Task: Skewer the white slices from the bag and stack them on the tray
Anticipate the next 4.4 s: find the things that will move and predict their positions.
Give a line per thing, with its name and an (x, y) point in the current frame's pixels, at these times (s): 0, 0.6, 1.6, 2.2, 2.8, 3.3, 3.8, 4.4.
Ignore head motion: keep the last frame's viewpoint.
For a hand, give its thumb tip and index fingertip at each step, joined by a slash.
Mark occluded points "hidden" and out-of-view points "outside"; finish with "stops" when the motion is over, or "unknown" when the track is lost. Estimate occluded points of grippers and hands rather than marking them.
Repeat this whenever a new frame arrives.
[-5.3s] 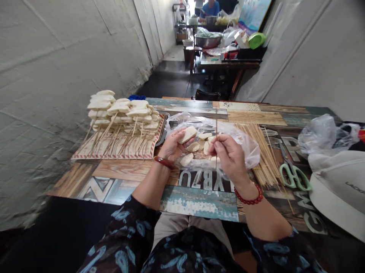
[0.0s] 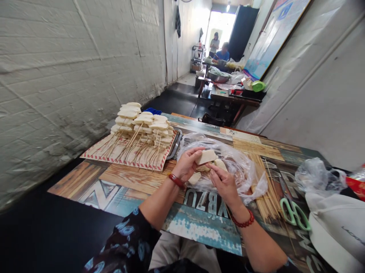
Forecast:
bamboo skewer: (221, 186) (223, 182) (221, 181) (223, 179) (252, 169) (244, 170) (243, 171) (231, 172)
white oblong slice: (207, 156) (210, 158) (210, 161) (214, 162) (251, 144) (241, 147) (240, 147) (223, 152)
left hand: (204, 152)/(205, 149) (208, 156)/(209, 155) (209, 158)/(208, 157) (211, 157)/(209, 158) (214, 153)/(212, 152) unknown
right hand: (211, 171)/(204, 165) (214, 173)/(208, 168) (212, 172)/(209, 173) (212, 170)/(208, 172) (250, 155)/(242, 157) (242, 156)/(233, 158) (242, 158)/(233, 159) (226, 162)/(219, 165)

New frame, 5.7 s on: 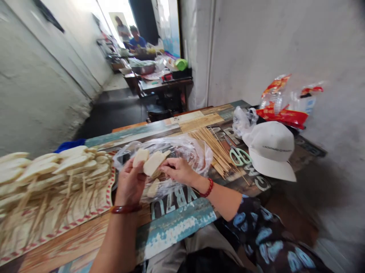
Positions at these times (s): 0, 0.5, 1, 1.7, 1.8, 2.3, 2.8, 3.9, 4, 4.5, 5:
bamboo skewer: (172, 171) (173, 175) (174, 179) (174, 183) (174, 182) (174, 182) (173, 183) (173, 179) (173, 180) (172, 180) (170, 178)
white oblong slice: (155, 162) (151, 163) (152, 168) (152, 173) (152, 173) stops
white oblong slice: (140, 158) (135, 162) (134, 164) (136, 166) (137, 165) (135, 166) (137, 165) (139, 165) (139, 167) (142, 166) (142, 165)
left hand: (145, 160)/(143, 155) (142, 164)/(137, 157) (133, 165)/(135, 159) (132, 165)/(136, 159) (133, 165)/(137, 159) (132, 164)/(136, 159) (134, 165)/(138, 158) (135, 165)/(142, 160) (138, 167)/(144, 161) stops
right hand: (159, 169)/(159, 172) (158, 173)/(158, 176) (161, 175)/(162, 178) (160, 180)/(162, 184) (160, 180)/(161, 183) (160, 180)/(162, 183) (160, 180)/(162, 183) stops

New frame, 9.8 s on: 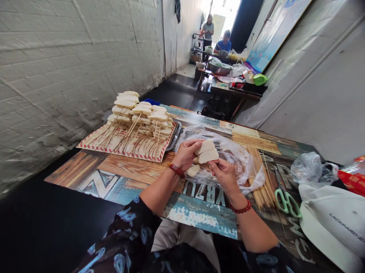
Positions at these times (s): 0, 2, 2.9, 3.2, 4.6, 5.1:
bamboo skewer: (217, 168) (246, 154) (249, 154) (250, 154) (224, 165) (216, 168)
white oblong slice: (208, 156) (246, 140) (250, 139) (252, 139) (217, 152) (209, 157)
white oblong slice: (206, 146) (246, 129) (253, 128) (255, 128) (212, 141) (204, 147)
small white slice: hidden hidden (205, 155) (211, 157) (199, 136) (195, 134)
left hand: (204, 143)/(204, 142) (228, 187)/(226, 182) (208, 158)/(204, 156) (216, 162)/(209, 157) (199, 138)/(198, 133) (195, 135)/(194, 131)
right hand: (209, 162)/(208, 167) (246, 149)/(240, 151) (249, 149)/(242, 152) (250, 149)/(243, 153) (222, 159)/(217, 163) (212, 165)/(209, 169)

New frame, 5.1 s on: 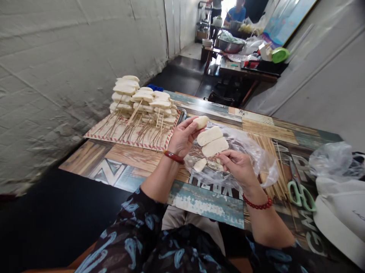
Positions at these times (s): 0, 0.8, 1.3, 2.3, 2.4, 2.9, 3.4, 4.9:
bamboo skewer: (224, 159) (224, 159) (223, 159) (223, 158) (219, 157) (220, 157) (219, 156) (216, 152)
white oblong slice: (215, 147) (215, 147) (215, 146) (216, 146) (211, 146) (214, 146) (213, 146) (205, 141)
white oblong slice: (210, 136) (210, 136) (210, 136) (210, 135) (206, 136) (210, 136) (210, 137) (202, 132)
small white slice: (200, 122) (202, 123) (204, 126) (205, 126) (201, 126) (205, 128) (207, 129) (197, 125)
left hand: (199, 123)/(199, 119) (202, 125)/(202, 119) (204, 127)/(204, 122) (202, 125)/(201, 125) (202, 125)/(201, 124) (206, 128)/(205, 126) (208, 129)/(207, 127) (200, 124)/(202, 124)

